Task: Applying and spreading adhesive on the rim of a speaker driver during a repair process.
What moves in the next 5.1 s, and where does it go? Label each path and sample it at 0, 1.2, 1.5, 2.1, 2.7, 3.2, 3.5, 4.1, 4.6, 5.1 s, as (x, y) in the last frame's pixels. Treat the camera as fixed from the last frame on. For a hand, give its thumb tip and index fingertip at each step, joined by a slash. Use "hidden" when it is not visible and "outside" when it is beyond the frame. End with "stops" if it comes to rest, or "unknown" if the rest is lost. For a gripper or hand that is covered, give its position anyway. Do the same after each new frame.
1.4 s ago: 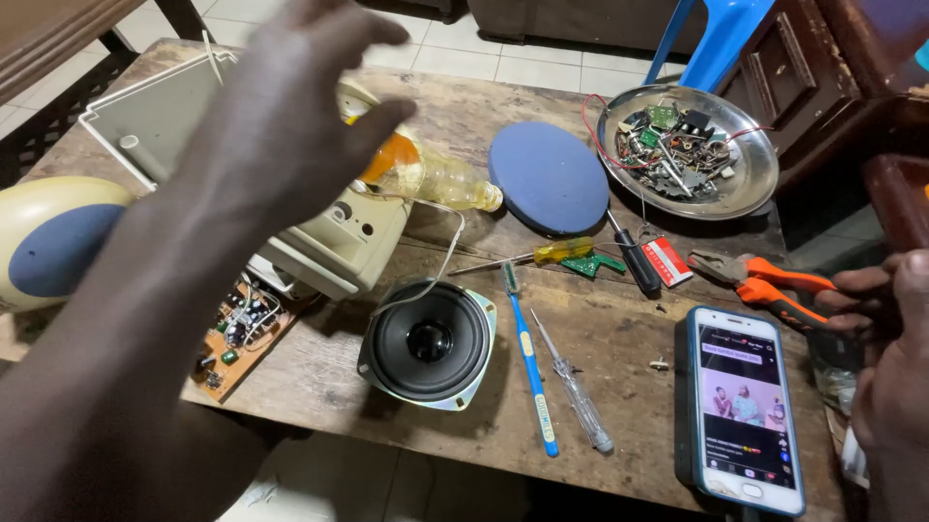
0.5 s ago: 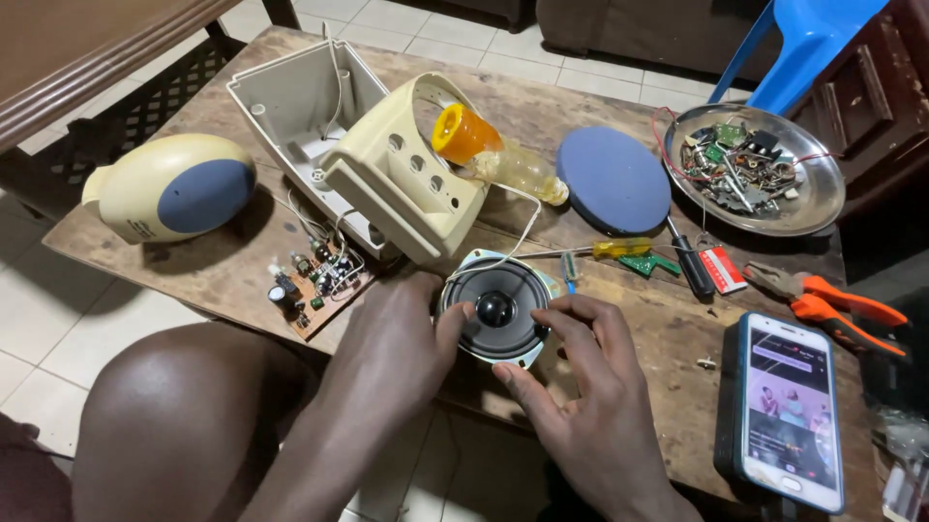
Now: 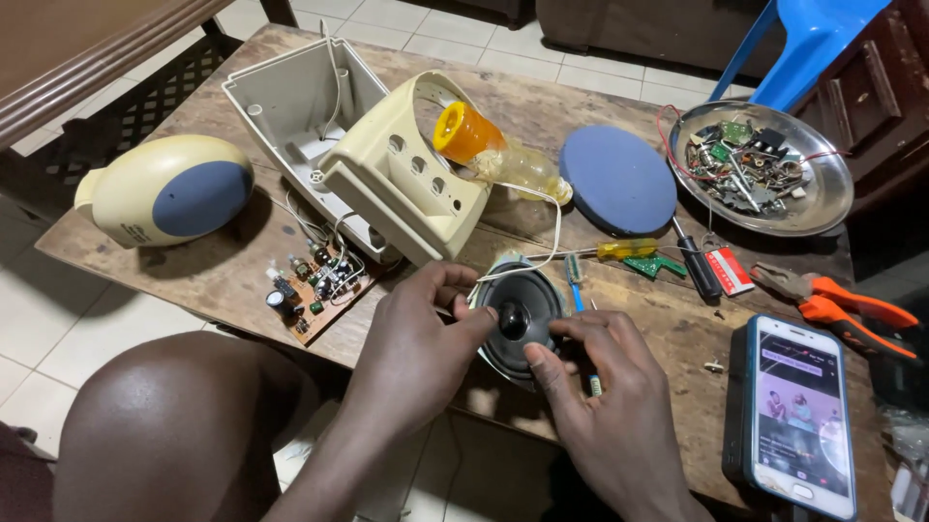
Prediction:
black speaker driver with square metal frame: (515, 320) (545, 321) (539, 318) (511, 312) (531, 294) (524, 280) stops
small glossy black dust cap: (512, 322) hidden hidden (556, 342) (593, 339) (559, 320) (551, 313) (508, 256) (504, 241) (533, 265)
clear plastic bottle of orange glue: (496, 152) (496, 152) (496, 152) (496, 152) (496, 152) (496, 152) (496, 152) (546, 116) (554, 120) (554, 135)
white bottle cap: (562, 191) (562, 191) (562, 191) (562, 191) (562, 191) (562, 191) (562, 191) (510, 150) (563, 194) (549, 191)
left hand: (493, 310)/(479, 286) (539, 318)/(526, 295) (525, 310)/(513, 292) (479, 307)/(463, 272) (529, 319)/(506, 291) (543, 313)/(545, 313) (531, 308)/(537, 309) (487, 255)/(493, 256) (480, 237)/(489, 242) (509, 260)/(520, 270)
right hand: (536, 351)/(549, 329) (544, 366)/(536, 332) (533, 378)/(530, 346) (570, 345)/(553, 326) (595, 330)/(598, 321) (577, 348)/(602, 301) (602, 345)/(621, 301) (556, 42)/(606, 35) (557, 79)/(604, 57) (534, 105)/(589, 98)

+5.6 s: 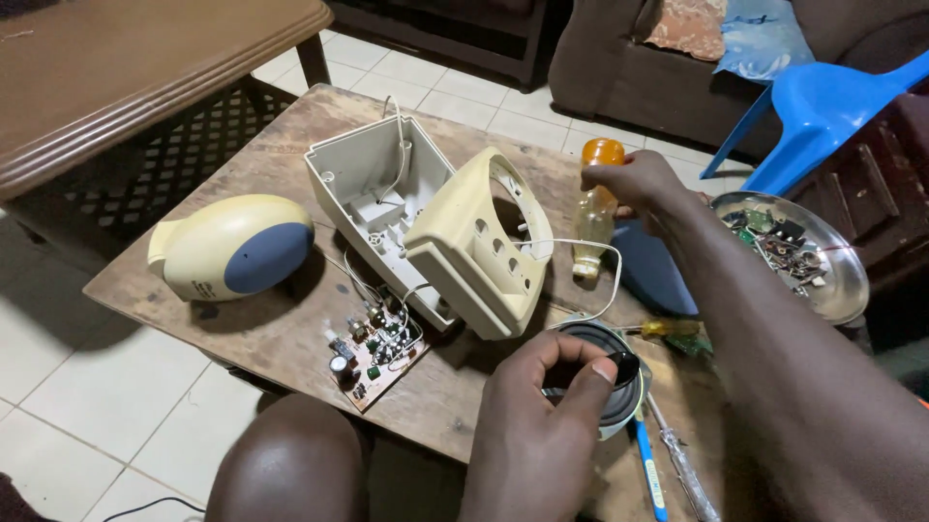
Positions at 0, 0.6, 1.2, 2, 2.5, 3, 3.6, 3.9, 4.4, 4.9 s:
small glossy black dust cap: (620, 367) (650, 437) (589, 351) (585, 368) (602, 399) (572, 408) (594, 436) (584, 433) stops
clear plastic bottle of orange glue: (595, 207) (873, 370) outside (894, 422) (870, 424) (870, 424) (862, 420) (865, 420) (862, 415) (872, 420)
white bottle cap: (585, 270) (710, 388) (738, 401) (717, 404) (713, 410) (714, 411) (714, 408) (717, 411) (716, 408) (728, 415)
left hand: (603, 365)/(609, 372) (638, 430)/(649, 445) (595, 341)/(602, 355) (587, 360)/(598, 370) (612, 403)/(611, 398) (574, 418)/(584, 405) (611, 422)/(613, 423) (672, 490)/(673, 495) outside outside
right hand: (582, 182)/(605, 171) (823, 350)/outside (844, 399)/outside (806, 395)/outside (776, 397)/(920, 359) (772, 395)/(915, 361) (768, 396)/(908, 355) (767, 403)/(906, 362) (768, 397)/(903, 359) (757, 410)/(887, 361)

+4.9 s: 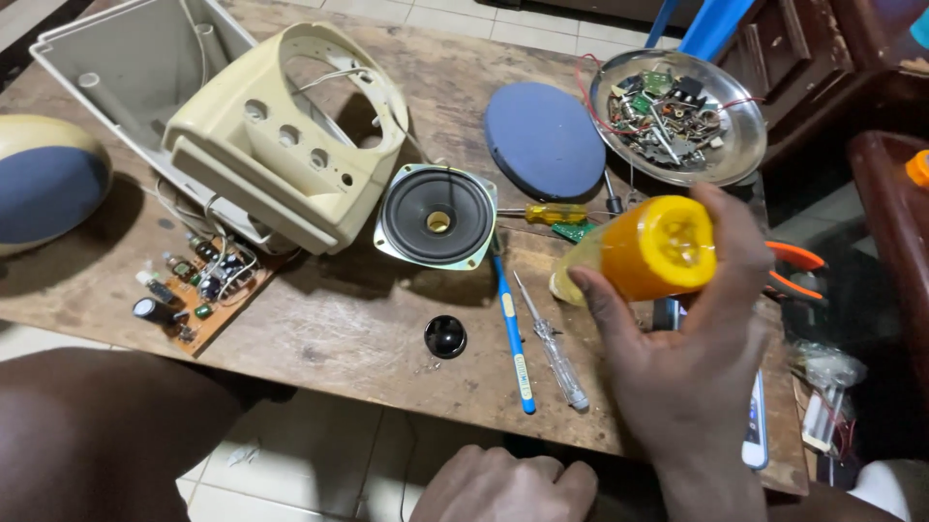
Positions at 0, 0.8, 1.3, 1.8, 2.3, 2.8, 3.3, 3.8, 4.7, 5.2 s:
clear plastic bottle of orange glue: (643, 252) (594, 277) (491, 174) (293, 127) outside (130, 298) (196, 300) (199, 269) (206, 263) (225, 260)
white bottle cap: (557, 286) (566, 266) (572, 250) (438, 258) (238, 384) (287, 359) (296, 335) (304, 325) (296, 331) (319, 326)
left hand: (567, 510)/(555, 496) (640, 348)/(606, 220) (538, 209)/(485, 139) (296, 156)/outside outside (182, 283)/(90, 200) (268, 273)/(172, 225) (258, 243)/(180, 194) (225, 228)/(198, 180) (225, 208)/(152, 198)
right hand: (578, 274)/(708, 189) (560, 287)/(643, 234) (566, 299)/(600, 250) (513, 313)/(516, 313) (459, 360)/(458, 348) (458, 362)/(460, 353) (485, 338)/(485, 333) (479, 329)/(481, 317) (578, 396)/(576, 237) unknown

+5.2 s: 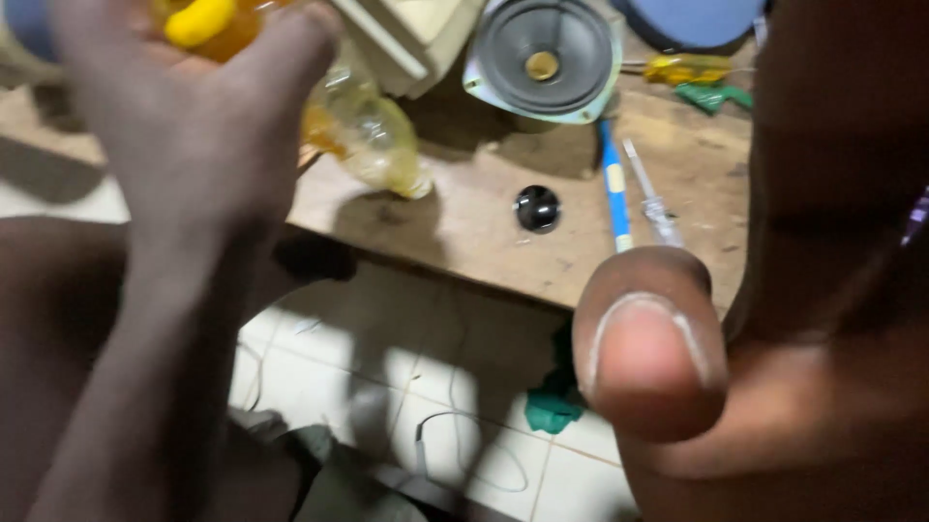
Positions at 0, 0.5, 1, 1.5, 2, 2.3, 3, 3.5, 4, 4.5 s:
clear plastic bottle of orange glue: (312, 87) (313, 82) (293, 84) (307, 60) (312, 77) (295, 88) (327, 89) (331, 90) (326, 96) (320, 93)
white bottle cap: (418, 186) (413, 185) (398, 193) (404, 152) (419, 145) (432, 162) (435, 166) (437, 167) (430, 169) (413, 170)
left hand: (310, 11)/outside (325, 6)/outside (319, 33)/outside outside outside outside outside outside outside outside

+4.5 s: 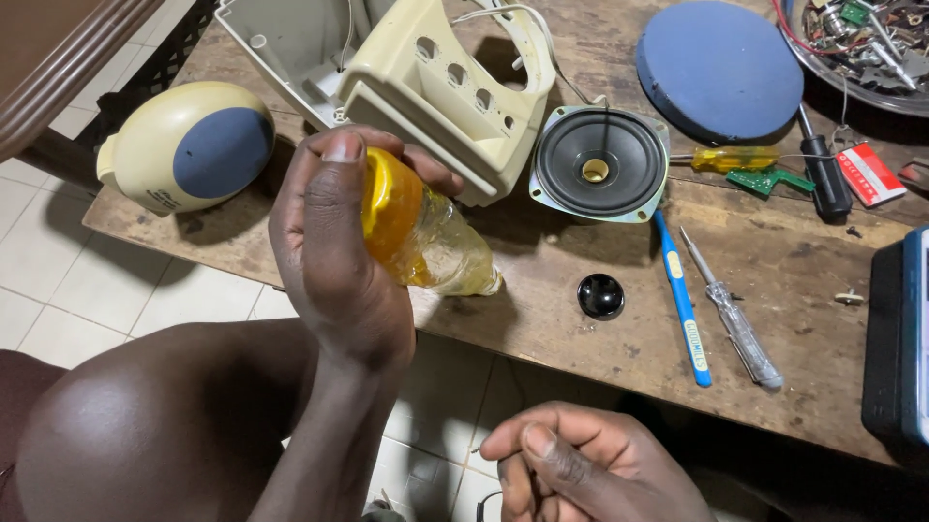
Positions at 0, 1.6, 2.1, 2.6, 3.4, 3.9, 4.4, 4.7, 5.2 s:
clear plastic bottle of orange glue: (422, 229) (418, 209) (398, 231) (423, 236) hidden hidden (424, 233) (434, 239) (428, 244)
white bottle cap: (493, 281) (499, 264) (466, 287) (496, 289) hidden hidden (519, 283) (514, 278) (506, 285)
left hand: (351, 152)/(397, 150) (364, 130)/(407, 141) (352, 147)/(400, 162) (357, 159)/(392, 159) unknown

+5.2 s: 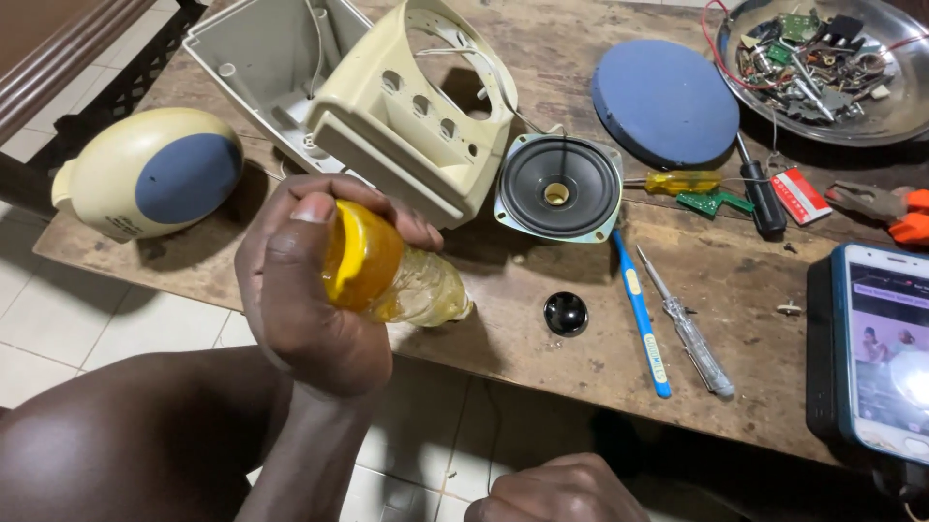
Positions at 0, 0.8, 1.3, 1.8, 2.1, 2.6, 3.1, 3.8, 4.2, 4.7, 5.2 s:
clear plastic bottle of orange glue: (389, 270) (382, 277) (379, 276) (384, 277) (380, 280) (376, 283) (365, 278) (384, 310) (385, 309) (385, 299) (344, 286)
white bottle cap: (466, 307) (454, 318) (457, 319) (460, 328) (461, 330) (455, 339) (454, 342) (545, 383) (545, 388) (558, 389) (629, 324)
left hand: (320, 213)/(382, 212) (308, 218)/(385, 214) (286, 208)/(351, 195) (299, 208)/(362, 184) (286, 213)/(360, 193) (285, 220)/(361, 192) (262, 201)/(345, 194) (217, 195)/(324, 207) (232, 200)/(326, 216) (226, 199)/(324, 209) (190, 202)/(296, 198)
right hand: (471, 511)/outside (469, 514)/outside (465, 516)/outside outside outside (476, 511)/outside outside (528, 420)/(534, 362) (522, 418)/(541, 360) (537, 403)/(565, 361) (610, 354)/(629, 301)

